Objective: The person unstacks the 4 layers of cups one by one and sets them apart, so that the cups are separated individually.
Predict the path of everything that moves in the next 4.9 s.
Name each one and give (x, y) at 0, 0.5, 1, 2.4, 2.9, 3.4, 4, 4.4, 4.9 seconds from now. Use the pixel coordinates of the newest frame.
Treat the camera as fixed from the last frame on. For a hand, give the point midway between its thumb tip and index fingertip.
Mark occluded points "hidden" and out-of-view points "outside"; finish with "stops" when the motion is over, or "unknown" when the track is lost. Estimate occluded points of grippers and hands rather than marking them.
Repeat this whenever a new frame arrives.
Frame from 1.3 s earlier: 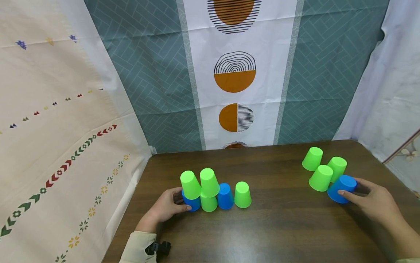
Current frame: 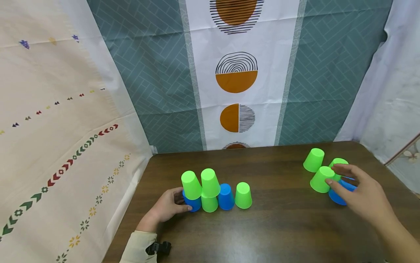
green plastic cup: (210, 183) (210, 183) (210, 183) (210, 182) (220, 178) (252, 176) (304, 178) (331, 187) (349, 199)
right hand: (329, 174) (272, 176) (233, 178) (207, 181) (217, 177) (249, 175) (303, 177) (331, 187) (350, 198)

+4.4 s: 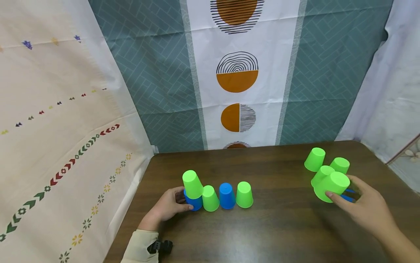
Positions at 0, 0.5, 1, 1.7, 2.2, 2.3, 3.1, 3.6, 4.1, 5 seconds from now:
green plastic cup: (332, 186) (350, 198) (357, 202) (356, 207) stops
right hand: (332, 186) (351, 197) (358, 201) (359, 204) (360, 205) (360, 205) (361, 205) (360, 205) (360, 205) (353, 186)

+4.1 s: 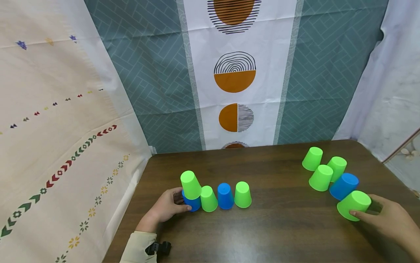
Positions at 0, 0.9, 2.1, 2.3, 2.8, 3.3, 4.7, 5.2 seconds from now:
green plastic cup: (190, 185) (190, 185) (190, 185) (190, 185) (191, 183) (191, 183) (282, 152) (285, 155)
right hand: (357, 204) (350, 185) (195, 178) (186, 178) (184, 181) (186, 180) (281, 149) (286, 153)

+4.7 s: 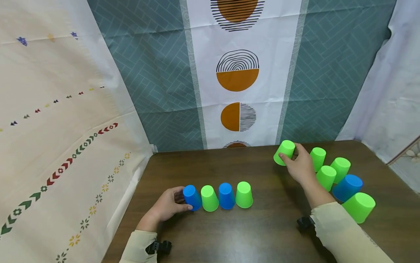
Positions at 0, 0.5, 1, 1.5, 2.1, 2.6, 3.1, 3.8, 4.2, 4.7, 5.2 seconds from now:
green plastic cup: (285, 152) (288, 156) (289, 158) stops
right hand: (283, 149) (289, 153) (290, 155) (290, 157) (290, 157) (290, 157) (290, 157) (291, 155) (277, 155) (241, 188) (241, 192)

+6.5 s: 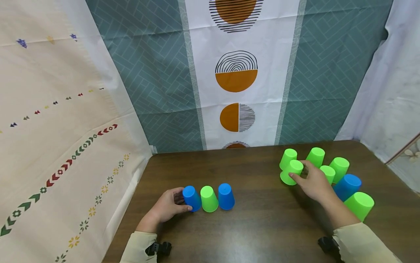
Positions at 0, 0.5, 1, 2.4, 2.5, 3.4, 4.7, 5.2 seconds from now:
blue plastic cup: (226, 197) (226, 197) (226, 197) (226, 197) (226, 197) (226, 197) (274, 182) (306, 187)
right hand: (292, 168) (294, 169) (293, 171) (294, 171) (293, 171) (259, 175) (273, 179) (305, 183)

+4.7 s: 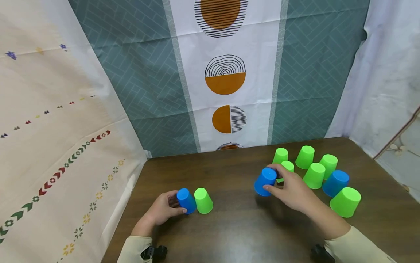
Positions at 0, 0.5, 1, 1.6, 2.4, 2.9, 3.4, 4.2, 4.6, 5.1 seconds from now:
blue plastic cup: (265, 181) (296, 184) (302, 189) stops
right hand: (263, 178) (295, 181) (301, 185) (303, 187) (302, 189) (301, 189) (302, 189) (302, 185) (285, 179) (227, 191)

